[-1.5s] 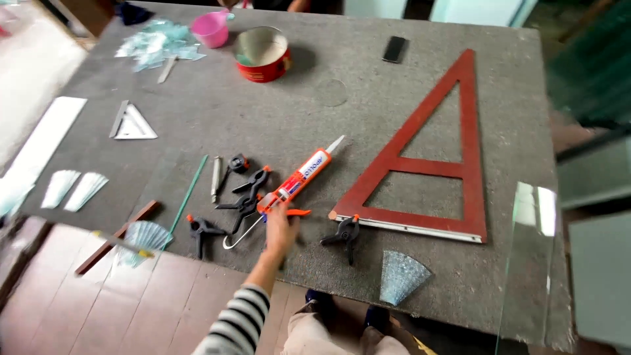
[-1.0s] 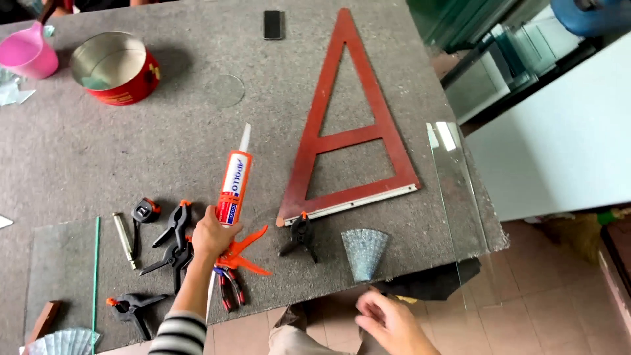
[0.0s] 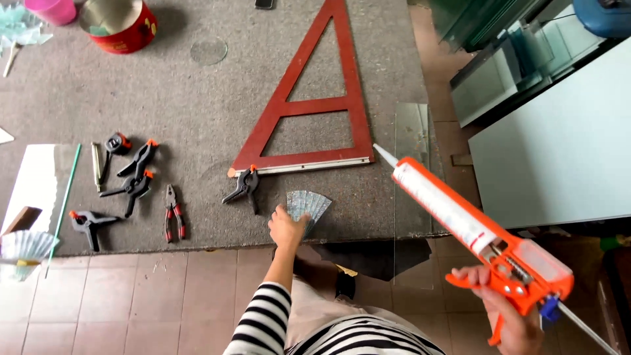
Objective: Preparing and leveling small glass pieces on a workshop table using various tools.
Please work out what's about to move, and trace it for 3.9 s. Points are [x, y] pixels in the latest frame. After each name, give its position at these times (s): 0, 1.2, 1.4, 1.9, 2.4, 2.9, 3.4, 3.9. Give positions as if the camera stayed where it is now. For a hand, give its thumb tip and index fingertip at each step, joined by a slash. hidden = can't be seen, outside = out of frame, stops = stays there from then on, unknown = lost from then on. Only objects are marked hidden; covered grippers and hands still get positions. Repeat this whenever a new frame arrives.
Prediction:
orange caulking gun with sealant tube: [475, 235] [383, 257] [380, 259] [376, 262] [363, 269] [359, 271] [361, 269] [357, 246]
left hand: [307, 215]/[281, 209] [272, 222]/[269, 216] stops
right hand: [481, 285]/[478, 285] [417, 299]/[410, 295] [413, 299]/[406, 296] [412, 302]/[405, 303] [407, 309]/[401, 310] [398, 312]/[395, 308] [401, 307]/[403, 303] [395, 288]/[387, 279]

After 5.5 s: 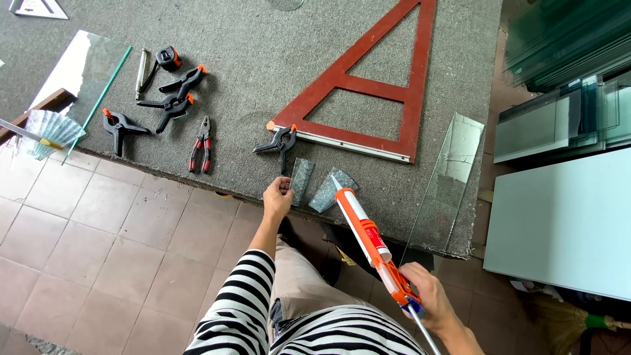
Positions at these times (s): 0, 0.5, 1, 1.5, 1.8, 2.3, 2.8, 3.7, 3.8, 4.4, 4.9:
orange caulking gun with sealant tube: [373, 240] [373, 238] [376, 241] [432, 181] [379, 135] [274, 50] [272, 56] stops
fan-shaped stack of textured glass strips: [330, 190] [330, 190] [330, 190] [330, 190] [330, 190] [330, 190] [330, 190] [330, 190] [330, 190] [344, 210] [346, 215]
narrow bunch of textured glass strips: [301, 180] [300, 180] [300, 181] [302, 181] [298, 184] [245, 206] [298, 167] [329, 176] [331, 178] [339, 196] [343, 199]
left hand: [292, 190]/[291, 182] [292, 190]/[291, 182] [292, 190]/[291, 182] [294, 189]/[292, 182] [292, 191]/[289, 184] [239, 213]/[238, 207] [293, 175]/[291, 168] [323, 183]/[323, 175] [323, 185]/[324, 176] [329, 199]/[331, 191] [335, 203]/[337, 194]
right hand: [396, 288]/[393, 284] [394, 288]/[392, 281] [395, 290]/[398, 284] [445, 279]/[451, 234] [383, 210]/[394, 176] [263, 98]/[282, 73] [343, 147]/[341, 151] [345, 205]/[347, 207] [345, 207]/[349, 211] [342, 221]/[350, 228] [346, 230]/[346, 227]

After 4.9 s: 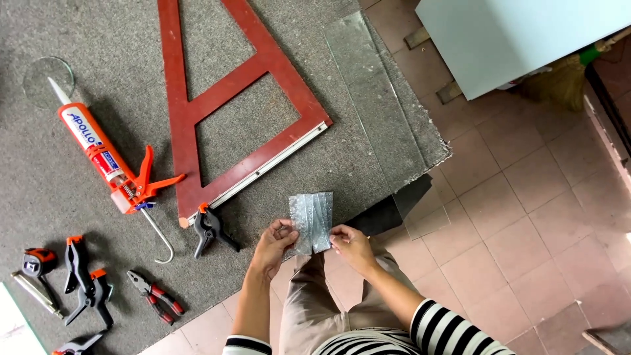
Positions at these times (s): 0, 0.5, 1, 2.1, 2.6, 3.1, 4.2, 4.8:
fan-shaped stack of textured glass strips: [319, 220] [391, 204] [445, 191] [420, 171] [422, 170] [423, 166] stops
narrow bunch of textured glass strips: [302, 223] [353, 217] [353, 226] [350, 225] [359, 232] [386, 219] [413, 223] [409, 175]
left hand: [298, 235]/[292, 225] [350, 229]/[343, 220] [349, 236]/[345, 233] [347, 236]/[343, 233] [355, 244]/[350, 240] [385, 230]/[379, 229] [412, 234]/[407, 233] [415, 188]/[409, 187]
right hand: [330, 239]/[328, 235] [406, 228]/[404, 222] [463, 217]/[457, 216] [440, 189]/[436, 188] [443, 190]/[441, 187] [446, 184]/[442, 180] [447, 143]/[445, 139] [481, 165]/[473, 161]

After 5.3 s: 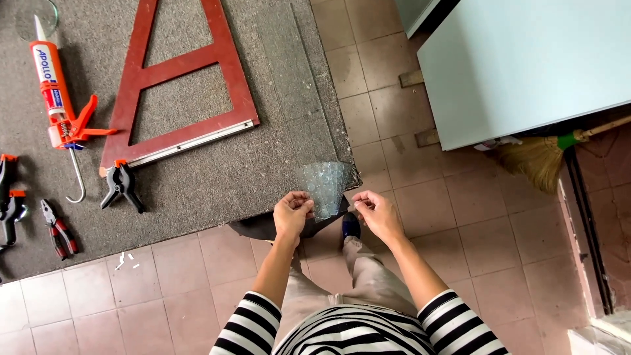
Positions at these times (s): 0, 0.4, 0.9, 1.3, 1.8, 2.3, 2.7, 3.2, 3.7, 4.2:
left hand: [311, 202]/[309, 197] [317, 202]/[314, 197] [313, 203]/[310, 198] [317, 201]/[314, 197] [319, 202]/[315, 197] [319, 200]/[315, 195] [319, 201]/[315, 196] [318, 201]/[314, 196] [320, 199]/[315, 195] [319, 192]/[313, 192]
right hand: [358, 204]/[355, 201] [355, 213]/[351, 209] [343, 223]/[341, 222] [334, 222]/[333, 220] [331, 219]/[331, 221] stops

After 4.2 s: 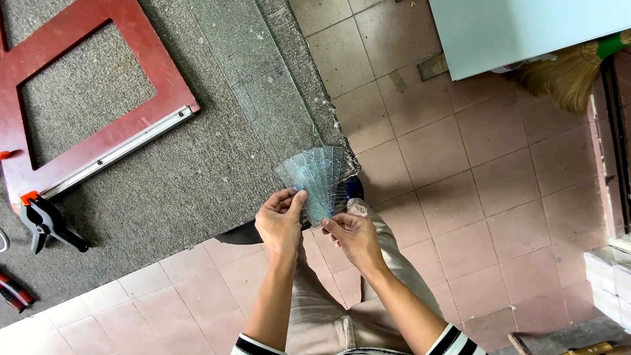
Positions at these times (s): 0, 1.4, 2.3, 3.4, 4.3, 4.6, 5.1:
left hand: [303, 192]/[296, 192] [304, 192]/[296, 192] [305, 193]/[296, 192] [306, 197]/[294, 193] [306, 197]/[293, 193] [305, 198]/[292, 194] [297, 218]/[286, 216]

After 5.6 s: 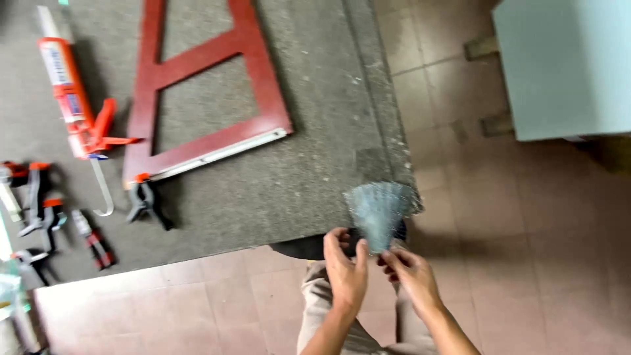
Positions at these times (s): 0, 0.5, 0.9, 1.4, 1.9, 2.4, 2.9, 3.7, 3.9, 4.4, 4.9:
black spring clamp with orange tips: [145, 198] [145, 198] [145, 198] [145, 198] [232, 202] [266, 203] [266, 203] [269, 240] [324, 293] [424, 309] [423, 296]
left hand: [360, 241]/[347, 233] [237, 211]/[224, 208] [208, 206]/[188, 201] [184, 213]/[160, 210] [243, 213]/[215, 206] [360, 254]/[378, 237] [351, 252]/[376, 233] [286, 251]/[268, 221] [332, 313]/[320, 269] [379, 238]/[348, 214] [382, 234]/[351, 208]
right hand: [384, 252]/[379, 260] [385, 252]/[382, 254] [387, 251]/[381, 258] [386, 255]/[380, 257] [384, 252]/[380, 260] [383, 251]/[382, 261] [377, 280]/[375, 293] [267, 276]/[285, 249] [309, 339]/[300, 320] [406, 341]/[398, 314] [416, 328]/[408, 305]

